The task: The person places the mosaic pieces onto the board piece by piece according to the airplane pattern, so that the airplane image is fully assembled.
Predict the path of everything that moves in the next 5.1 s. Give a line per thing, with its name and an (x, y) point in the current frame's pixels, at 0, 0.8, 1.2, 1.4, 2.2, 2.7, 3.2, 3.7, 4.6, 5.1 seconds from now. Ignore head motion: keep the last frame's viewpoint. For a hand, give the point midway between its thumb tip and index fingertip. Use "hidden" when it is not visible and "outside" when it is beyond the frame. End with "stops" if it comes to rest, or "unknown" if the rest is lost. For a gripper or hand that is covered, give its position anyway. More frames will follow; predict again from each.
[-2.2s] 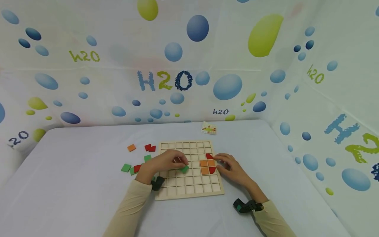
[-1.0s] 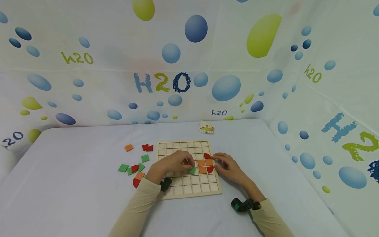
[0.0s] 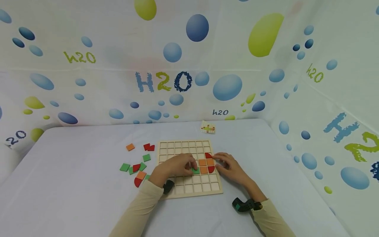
green square tile: (195, 171) (189, 162) stops
green square tile: (146, 157) (146, 157) (146, 157) (146, 157) (146, 157) (146, 157) (146, 157) (147, 159) (156, 157) (162, 155)
left hand: (190, 172) (183, 168) (175, 165) (169, 162) (154, 158) (148, 158) (145, 159) (145, 160) (154, 158) (160, 157)

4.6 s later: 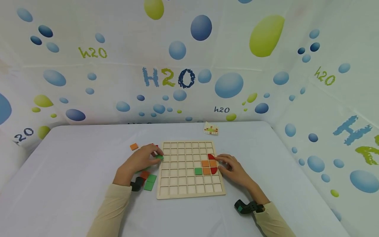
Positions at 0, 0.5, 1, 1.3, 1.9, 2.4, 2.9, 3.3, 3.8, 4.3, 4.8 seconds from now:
green square tile: (159, 157) (165, 155) (172, 151) (177, 151) (187, 153) (192, 155) stops
left hand: (157, 158) (163, 157) (170, 152) (175, 153) (186, 155) (190, 156) (191, 157) (189, 157) (184, 155) (175, 154) (162, 154)
right hand: (212, 163) (210, 160) (208, 155) stops

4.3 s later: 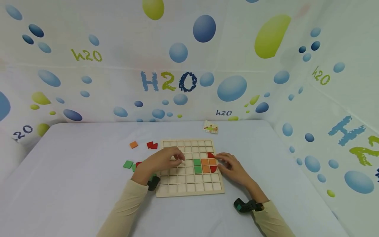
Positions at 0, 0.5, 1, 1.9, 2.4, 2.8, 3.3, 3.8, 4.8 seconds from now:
green square tile: (152, 178) (152, 178) (152, 178) (152, 178) (151, 177) (151, 176) (153, 173) (158, 170) (175, 168)
left hand: (178, 162) (165, 162) (155, 166) (148, 177) (147, 176) (148, 175) (151, 171) (157, 169) (173, 166)

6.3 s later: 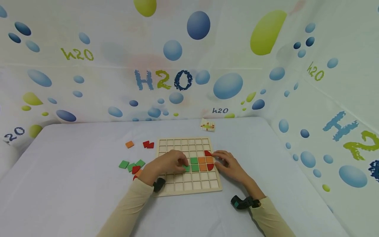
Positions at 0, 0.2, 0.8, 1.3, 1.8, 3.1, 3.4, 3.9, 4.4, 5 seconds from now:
green square tile: (145, 186) (145, 186) (145, 186) (145, 186) (145, 186) (147, 187) (148, 186) (147, 184) (150, 180) (159, 174)
left hand: (183, 168) (182, 169) (178, 169) (168, 169) (160, 175) (145, 189) (145, 187) (145, 185) (147, 181) (156, 175)

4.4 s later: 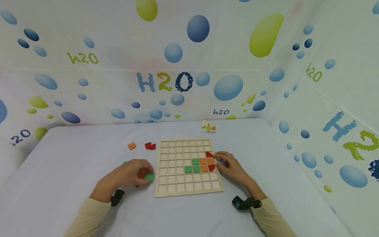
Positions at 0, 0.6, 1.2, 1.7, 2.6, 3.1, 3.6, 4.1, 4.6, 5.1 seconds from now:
green square tile: (149, 177) (159, 172) (168, 166) (176, 165) (187, 162) stops
left hand: (147, 178) (156, 173) (166, 169) (173, 167) (185, 164) (183, 164) (183, 164) (173, 163) (161, 165) (152, 169)

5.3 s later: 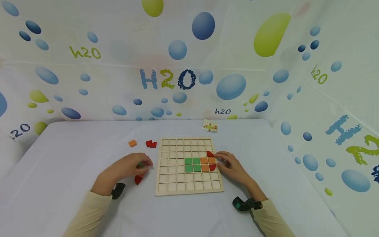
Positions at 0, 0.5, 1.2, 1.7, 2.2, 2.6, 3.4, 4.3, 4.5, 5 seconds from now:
orange square tile: (142, 174) (142, 174) (143, 173) (146, 172) (152, 171) (159, 169) (179, 168) (189, 176) stops
left hand: (146, 169) (140, 174) (141, 174) (145, 171) (149, 169) (157, 168) (177, 168) (187, 174) stops

